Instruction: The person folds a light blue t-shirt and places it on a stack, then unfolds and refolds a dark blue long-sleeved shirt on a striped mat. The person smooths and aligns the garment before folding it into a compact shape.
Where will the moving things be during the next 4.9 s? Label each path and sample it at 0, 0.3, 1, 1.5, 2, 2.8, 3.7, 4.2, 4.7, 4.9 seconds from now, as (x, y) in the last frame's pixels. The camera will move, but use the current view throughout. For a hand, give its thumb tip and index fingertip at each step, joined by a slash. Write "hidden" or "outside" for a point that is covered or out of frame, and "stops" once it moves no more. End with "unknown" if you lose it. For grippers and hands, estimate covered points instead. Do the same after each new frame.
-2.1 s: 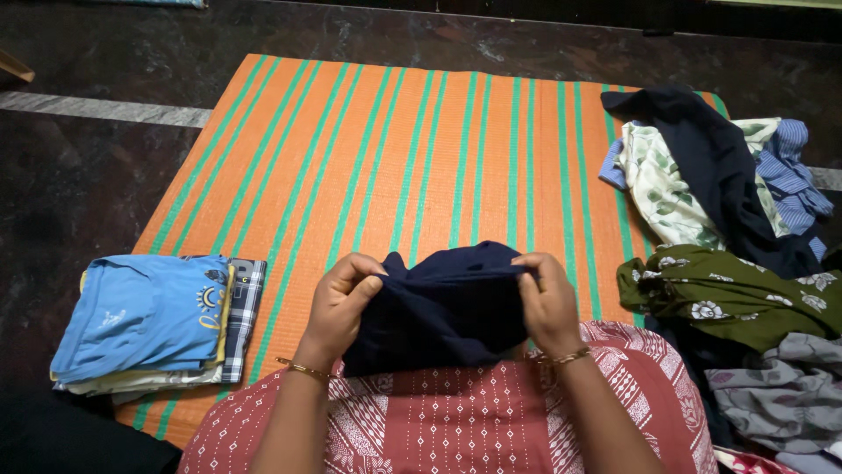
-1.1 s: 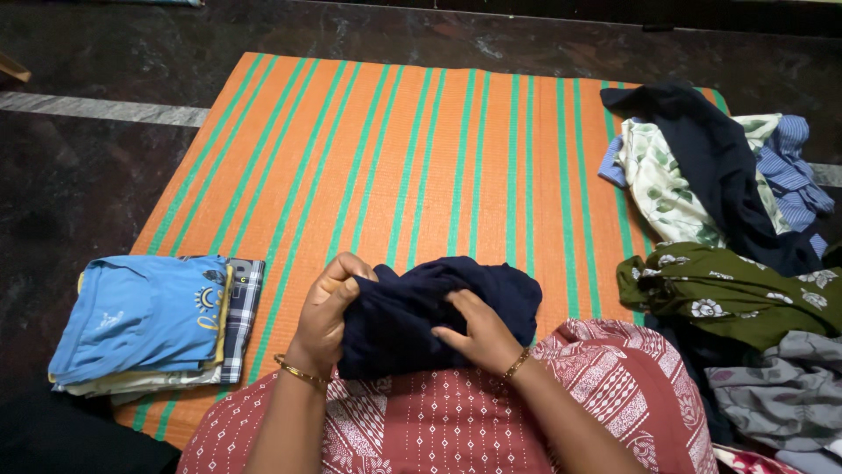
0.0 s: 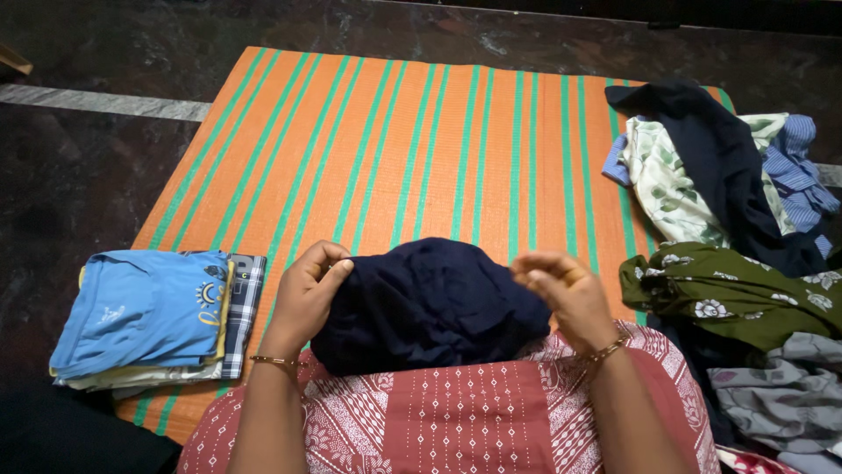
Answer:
left hand: (348, 263)/(346, 268) (343, 264)/(343, 266) (336, 259)/(331, 258) (354, 275)/(348, 273) (347, 281)/(346, 274) (350, 292)/(339, 284) (348, 283)/(341, 280) stops
right hand: (533, 273)/(526, 258) (453, 328)/(441, 318) (519, 285)/(519, 278) (531, 274)/(525, 259) (498, 340)/(507, 323) (543, 260)/(545, 259) (544, 289)/(546, 279) (530, 310)/(539, 275) (528, 292)/(529, 286) (535, 292)/(536, 279)

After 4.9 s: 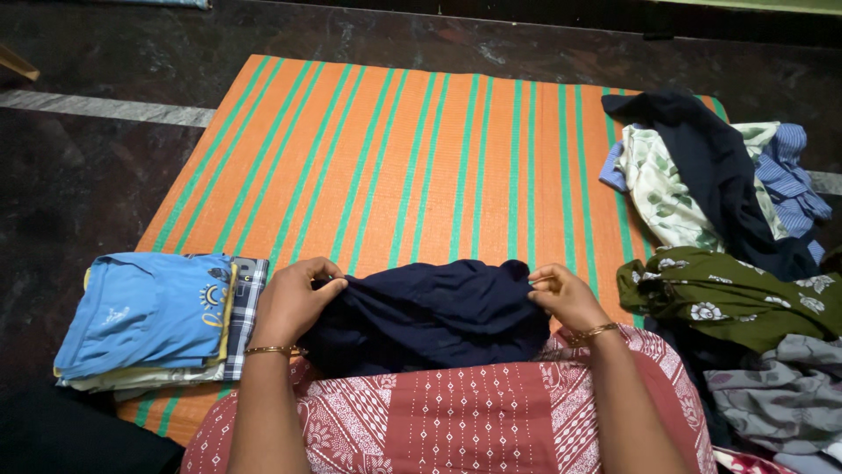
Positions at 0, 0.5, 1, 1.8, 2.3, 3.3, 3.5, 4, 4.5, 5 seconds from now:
dark navy blue garment: (429, 316) (437, 313) (447, 312) (448, 298) (458, 302) (420, 298) (421, 302) (420, 177) (468, 138) (462, 239)
left hand: (343, 283)/(336, 279) (344, 284)/(335, 280) (350, 293)/(343, 287) (428, 322)/(423, 314) (314, 312)/(295, 263) (56, 317)/(34, 301) (57, 330)/(48, 311) (65, 135)/(42, 107) (220, 232)/(213, 218) (275, 341)/(273, 325)
right hand: (533, 296)/(534, 283) (548, 280)/(544, 254) (589, 264)/(597, 252) (447, 331)/(447, 315) (635, 249)/(641, 241) (806, 180)/(795, 178) outside/(797, 171) (708, 40)/(709, 33) (703, 147)/(702, 152) (608, 321)/(611, 317)

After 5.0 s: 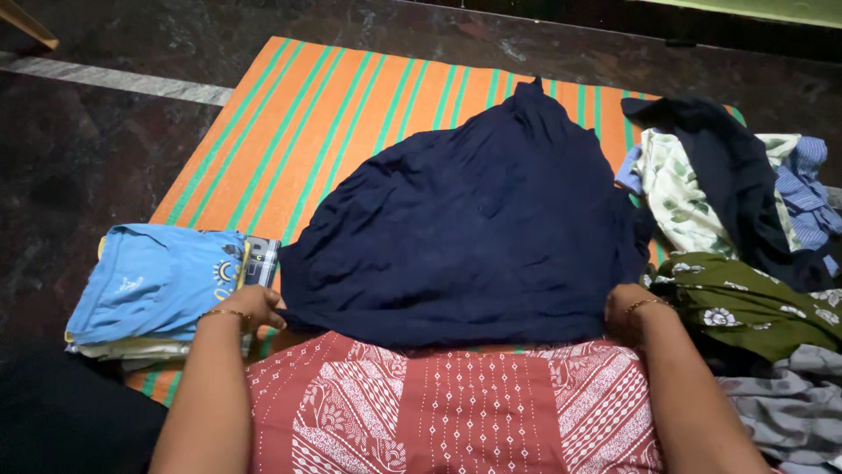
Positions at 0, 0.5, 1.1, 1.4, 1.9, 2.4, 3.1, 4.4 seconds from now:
dark navy blue garment: (474, 237) (473, 232) (478, 214) (479, 209) (482, 209) (481, 210) (472, 216) (428, 234)
left hand: (281, 329)/(280, 312) (284, 320)/(284, 311) (286, 263)/(279, 254) (293, 254)/(282, 251) (305, 265)/(294, 255) (306, 257)/(294, 252) (218, 243)/(207, 237) (129, 283)/(125, 269)
right hand: (617, 328)/(620, 325) (604, 305)/(607, 300) (600, 266)/(602, 261) (610, 250)/(604, 244) (589, 251)/(587, 242) (585, 255)/(586, 248) (578, 310)/(577, 309) (556, 299)/(559, 292)

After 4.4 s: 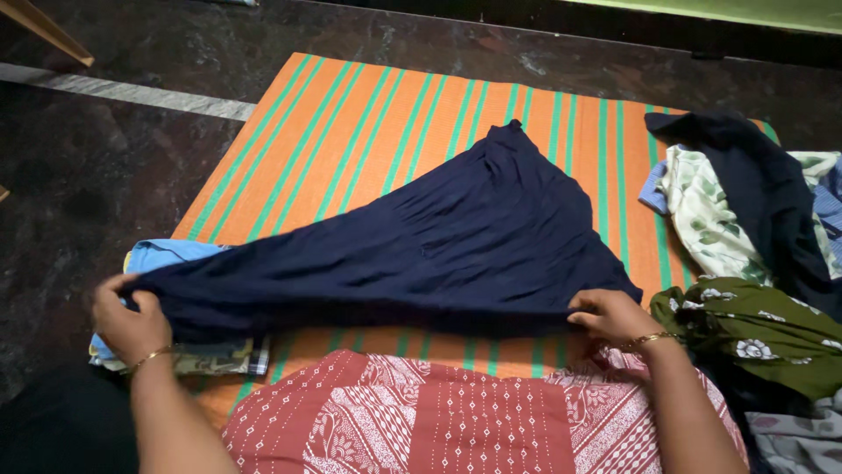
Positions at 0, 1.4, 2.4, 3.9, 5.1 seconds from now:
dark navy blue garment: (441, 250) (410, 269) (428, 268) (393, 278) (397, 287)
left hand: (137, 297)/(133, 283) (509, 338)/(500, 290) (511, 342)/(509, 336) (501, 330)/(494, 336) (512, 322)/(513, 317)
right hand: (572, 319)/(575, 311) (533, 309)/(538, 300) (700, 276)/(706, 274) (562, 308)/(548, 291) (572, 327)/(563, 287)

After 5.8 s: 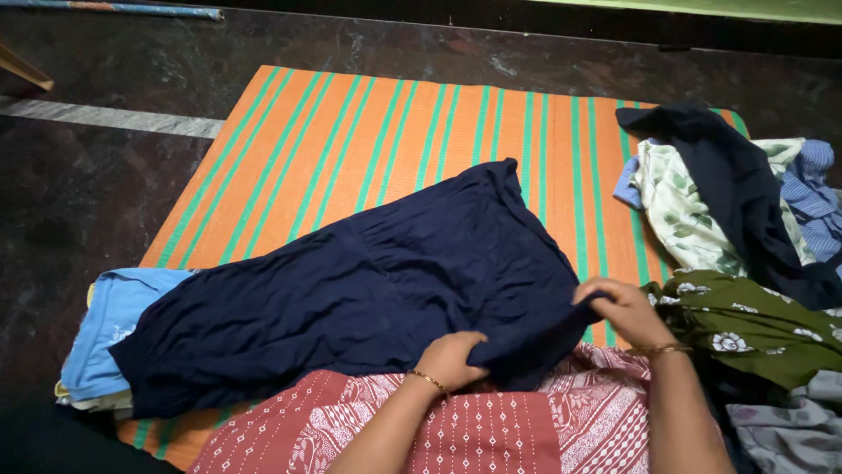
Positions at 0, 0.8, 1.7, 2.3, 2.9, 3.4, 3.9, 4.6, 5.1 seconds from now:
dark navy blue garment: (382, 296) (381, 299) (379, 299) (373, 298) (384, 288) (378, 293) (378, 275) (375, 261) (382, 260)
left hand: (485, 369)/(488, 337) (484, 401)/(492, 376) (464, 344)/(463, 326) (492, 250)/(488, 236) (505, 224)/(502, 197) (489, 216)/(469, 192) (433, 131)/(420, 131) (463, 182)/(455, 174) (518, 247)/(513, 238)
right hand: (593, 304)/(582, 301) (538, 353)/(529, 321) (554, 313)/(565, 292) (528, 319)/(522, 309) (520, 318)/(519, 309) (529, 311)/(535, 289) (551, 295)/(575, 276) (558, 287)/(575, 282) (552, 313)/(547, 311)

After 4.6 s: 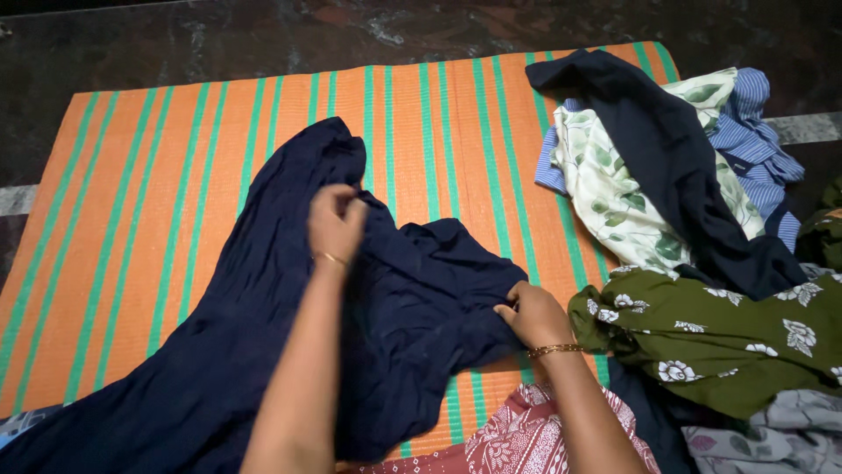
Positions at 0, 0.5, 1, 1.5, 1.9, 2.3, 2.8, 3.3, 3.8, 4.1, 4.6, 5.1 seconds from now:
dark navy blue garment: (263, 336) (270, 336) (271, 336) (282, 326) (294, 332) (296, 335) (300, 334) (302, 330) (301, 328) (302, 335) (314, 333) (304, 330)
left hand: (361, 203)/(350, 195) (444, 268)/(438, 256) (382, 165)/(375, 150) (440, 257)/(433, 251) (496, 409)/(497, 398) (477, 313)/(480, 285) (509, 261)/(515, 242) (503, 292)/(506, 264) (529, 322)/(509, 306) (496, 295)/(482, 292) (616, 452)/(607, 440) (438, 290)/(437, 275)
right hand: (496, 311)/(514, 299) (486, 365)/(482, 359) (498, 351)/(508, 313) (492, 304)/(513, 297) (525, 291)/(536, 292) (528, 349)/(531, 346) (528, 375)/(534, 360) (504, 364)/(504, 357) (497, 300)/(500, 263) (501, 327)/(497, 289) (559, 280)/(544, 278) (545, 291)/(537, 281)

